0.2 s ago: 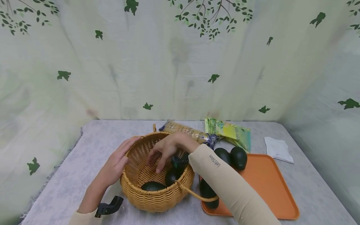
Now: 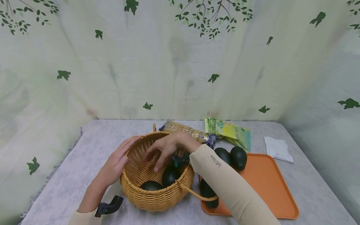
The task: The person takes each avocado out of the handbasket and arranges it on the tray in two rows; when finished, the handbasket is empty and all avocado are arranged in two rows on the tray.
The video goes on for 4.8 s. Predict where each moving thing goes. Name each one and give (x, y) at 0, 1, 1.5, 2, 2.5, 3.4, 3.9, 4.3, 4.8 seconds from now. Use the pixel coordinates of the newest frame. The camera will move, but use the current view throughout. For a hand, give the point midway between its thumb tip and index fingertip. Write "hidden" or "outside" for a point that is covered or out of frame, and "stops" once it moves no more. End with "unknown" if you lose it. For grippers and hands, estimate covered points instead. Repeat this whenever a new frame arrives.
dark green avocado: (171, 177) (169, 179) (169, 180) (168, 181) (165, 179) (162, 176) (157, 169) (157, 166) (161, 163)
right hand: (144, 166) (150, 171) (152, 173) (154, 176) (150, 171) (147, 167) (145, 160) (147, 155) (153, 151)

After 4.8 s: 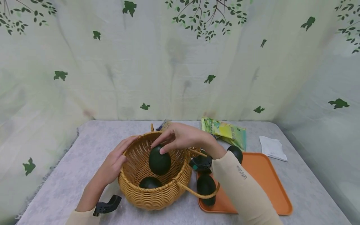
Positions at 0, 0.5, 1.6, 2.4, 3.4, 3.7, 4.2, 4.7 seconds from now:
dark green avocado: (160, 161) (168, 157) (204, 160) (225, 170) (229, 183) (229, 187) (229, 187) (229, 189)
right hand: (151, 150) (163, 145) (203, 146) (224, 156) (222, 171) (220, 173) stops

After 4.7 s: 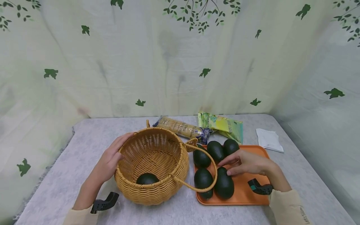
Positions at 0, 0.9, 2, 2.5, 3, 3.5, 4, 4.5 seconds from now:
right hand: (218, 170) (218, 150) (177, 140) (160, 143) (145, 146) (135, 151) (130, 160) (136, 168)

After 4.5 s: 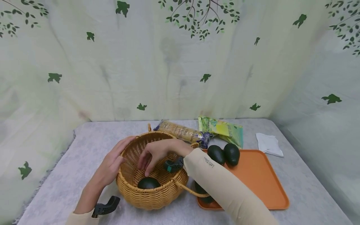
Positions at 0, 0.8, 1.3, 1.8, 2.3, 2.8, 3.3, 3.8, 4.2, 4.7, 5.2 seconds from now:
dark green avocado: (149, 185) (149, 185) (153, 177) (161, 175) (159, 174) (156, 174) (148, 169) (145, 163) (148, 160) (156, 155) (177, 152)
right hand: (138, 171) (143, 177) (141, 163) (141, 169) (144, 169) (143, 170) (136, 166) (134, 160) (137, 155) (147, 149) (170, 146)

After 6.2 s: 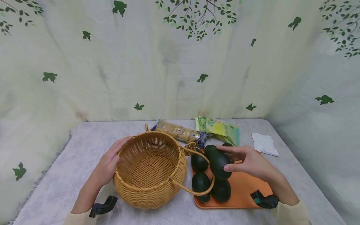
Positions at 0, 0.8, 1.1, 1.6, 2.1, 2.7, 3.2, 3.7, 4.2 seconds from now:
dark green avocado: (220, 164) (240, 177) (239, 180) (239, 183) (239, 183) (243, 183) (239, 184) (244, 184) (239, 183)
right hand: (214, 157) (234, 169) (232, 173) (232, 175) (232, 177) (233, 177) (231, 175) (237, 178) (232, 175)

